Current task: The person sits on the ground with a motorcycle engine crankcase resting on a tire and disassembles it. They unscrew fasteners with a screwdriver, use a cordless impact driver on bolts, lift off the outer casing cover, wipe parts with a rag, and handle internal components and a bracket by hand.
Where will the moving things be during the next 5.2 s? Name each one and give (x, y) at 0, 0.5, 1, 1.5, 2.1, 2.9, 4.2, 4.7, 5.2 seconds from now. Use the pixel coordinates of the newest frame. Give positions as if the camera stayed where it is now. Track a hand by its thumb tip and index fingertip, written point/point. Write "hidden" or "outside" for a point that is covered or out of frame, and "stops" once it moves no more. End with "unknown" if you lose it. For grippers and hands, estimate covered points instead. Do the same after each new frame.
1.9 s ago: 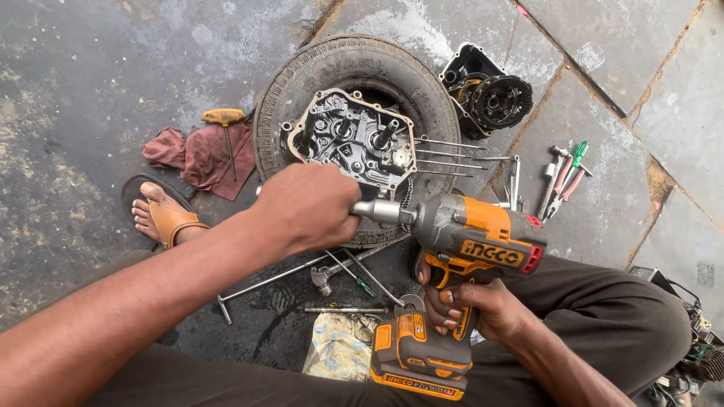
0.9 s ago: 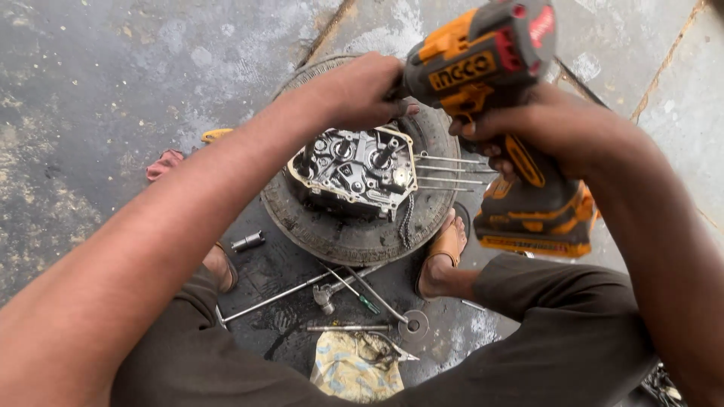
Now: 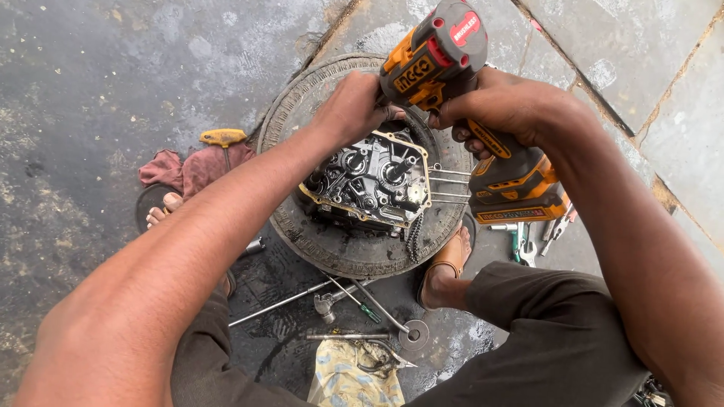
orange and grey cordless impact driver: (439, 62) (430, 63) (435, 57) (434, 58) (389, 73) (425, 65) (433, 55) (393, 58) (419, 61)
left hand: (399, 115)/(387, 111) (388, 125)/(373, 124) (338, 152)/(340, 142) (331, 166)/(340, 163) (310, 158)/(345, 151) (374, 139)/(370, 141) (374, 129)/(369, 137) (363, 129)/(357, 135) (372, 128)/(363, 133)
right hand: (438, 125)/(438, 122) (436, 124)/(437, 121) (447, 116)/(441, 117) (448, 115)/(443, 117) (398, 127)/(406, 113) (426, 122)/(425, 118) (433, 110)/(427, 119) (388, 102)/(387, 115) (414, 110)/(412, 114)

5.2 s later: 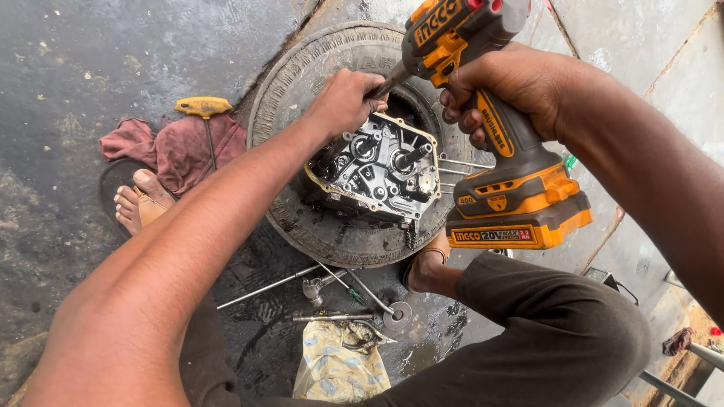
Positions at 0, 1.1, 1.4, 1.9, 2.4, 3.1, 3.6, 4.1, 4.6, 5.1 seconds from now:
orange and grey cordless impact driver: (458, 36) (466, 30) (475, 29) (502, 93) (490, 273) (284, 321) stops
left hand: (387, 104)/(377, 109) (385, 110)/(378, 111) (376, 115)/(376, 115) (367, 113)/(376, 114) (385, 70)/(378, 70) (268, 204)/(269, 196) (248, 163)/(265, 157) (295, 131)/(305, 145) (332, 111)/(311, 133) (354, 128)/(315, 157)
right hand: (454, 96)/(448, 99) (473, 81)/(461, 93) (483, 74)/(463, 80) (483, 153)/(462, 134) (422, 259)/(425, 227) (287, 281)/(272, 280) (286, 311)/(285, 283) (450, 192)/(446, 186) (413, 127)/(416, 141) (409, 158)/(409, 164)

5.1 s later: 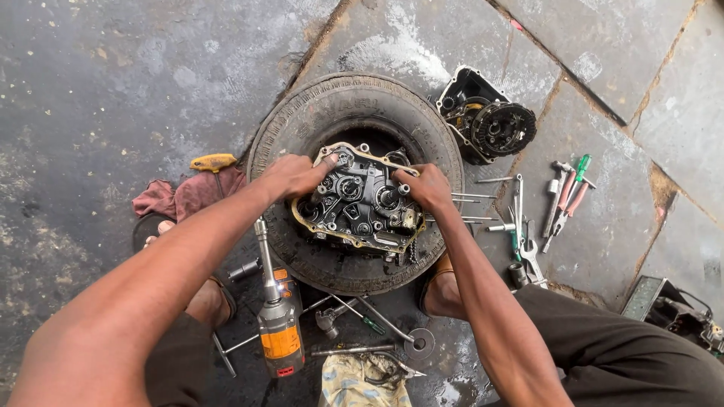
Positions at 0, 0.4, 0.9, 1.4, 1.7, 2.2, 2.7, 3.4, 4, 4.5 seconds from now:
engine crankcase with long studs: (358, 199) (357, 219) (358, 222) (347, 229) (350, 228) (349, 224) (340, 228) (361, 207) (354, 214) (355, 209)
left hand: (334, 155)/(307, 187) (338, 185)/(300, 203) (318, 199)/(296, 209) (376, 169)/(341, 178) (374, 179)/(345, 177) (369, 185)/(337, 181) (356, 185)/(333, 170) (359, 180)/(335, 168) (296, 158)/(295, 165) (309, 189)/(306, 180)
right hand: (396, 176)/(400, 182) (399, 197)/(406, 196) (399, 199)/(401, 194) (391, 199)/(394, 192) (414, 218)/(412, 195) (442, 241)/(440, 227) (453, 247)/(455, 232) (457, 196)/(457, 198) (456, 209)/(454, 203) (457, 230)/(450, 186)

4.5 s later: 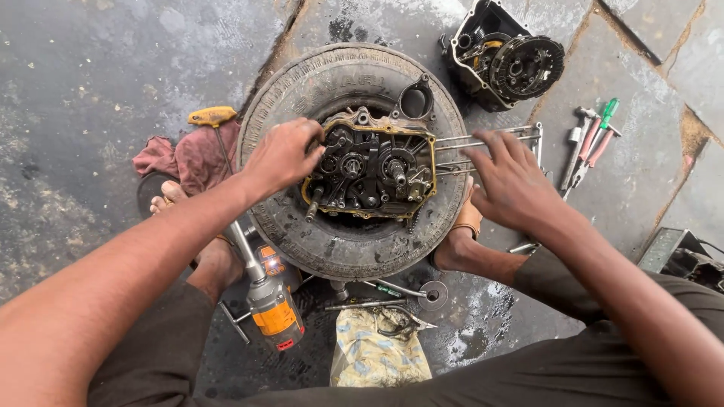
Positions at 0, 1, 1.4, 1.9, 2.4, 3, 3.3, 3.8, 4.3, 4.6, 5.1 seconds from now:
engine crankcase with long studs: (369, 170) (364, 162) (359, 158) stops
small round metal plate with bolt: hidden hidden hidden hidden hidden hidden hidden (359, 138) (353, 165) (343, 160) (369, 165)
left hand: (320, 149)/(316, 140) (331, 152)/(323, 145) (328, 152)/(321, 142) (328, 151)/(331, 144) (321, 165)/(327, 156) (322, 161)/(327, 153) (321, 160)/(325, 154) (318, 152)/(319, 147) (349, 170)/(349, 176) (339, 165)/(338, 174) (306, 123)/(351, 159)
right hand: (477, 190)/(471, 143) (394, 169)/(391, 160) (346, 144)/(352, 130) (349, 140)/(351, 131) (335, 144)/(346, 137) (336, 137)/(343, 131) (343, 122)/(347, 118) (369, 142)/(372, 143) (373, 164)/(371, 160) (395, 156)/(395, 149) (377, 166)/(383, 144)

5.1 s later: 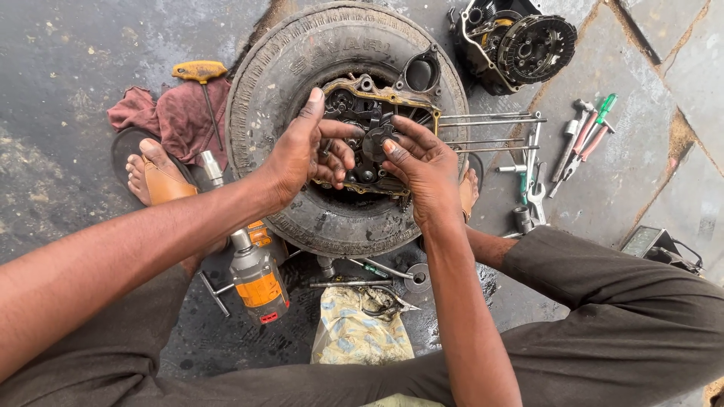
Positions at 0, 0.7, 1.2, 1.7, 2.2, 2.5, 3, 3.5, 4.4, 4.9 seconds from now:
small round metal plate with bolt: (379, 144) (377, 137) (366, 142) (379, 166) (351, 132) (361, 165) (364, 154) (365, 159) (347, 154) (343, 149)
left hand: (317, 94)/(360, 136) (345, 155)/(348, 144) (357, 149)/(350, 142) (368, 171)/(369, 155) (345, 143)/(340, 150) (353, 156)/(344, 161) (357, 165)/(350, 167) (357, 171)/(353, 167) (346, 158)/(345, 152) (309, 96)/(297, 97)
right hand: (387, 145)/(395, 123) (389, 141)/(390, 134) (378, 146)/(386, 148) (374, 145)/(345, 138) (394, 161)/(394, 149) (365, 176)/(373, 159) (366, 178)/(373, 166) (369, 180)/(375, 166) (362, 150)/(357, 153) (354, 113)/(343, 101)

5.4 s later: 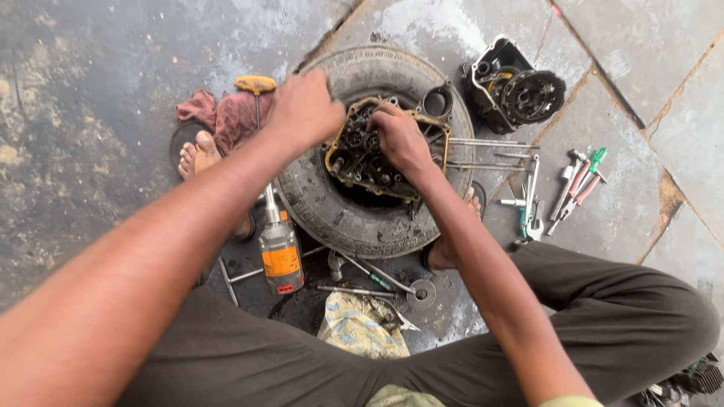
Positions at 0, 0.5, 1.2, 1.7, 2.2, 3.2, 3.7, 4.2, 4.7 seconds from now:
reddish rag: (224, 115) (224, 115) (224, 115) (224, 115) (224, 115) (243, 122) (245, 133) (279, 54) (484, 191)
left hand: (328, 104)/(325, 94) (371, 130)/(364, 115) (412, 113)/(407, 78) (377, 104)/(366, 80) (352, 116)/(337, 97) (215, 101)/(212, 94) (230, 116)/(226, 115) (292, 37)/(274, 63) (393, 85)/(382, 94)
right hand: (381, 125)/(372, 127) (389, 116)/(379, 106) (489, 70)/(492, 63) (510, 78)/(513, 66) (533, 78)/(506, 72) (494, 260)/(482, 223) (498, 246)/(484, 208) (451, 175)/(454, 112) (483, 186)/(482, 173)

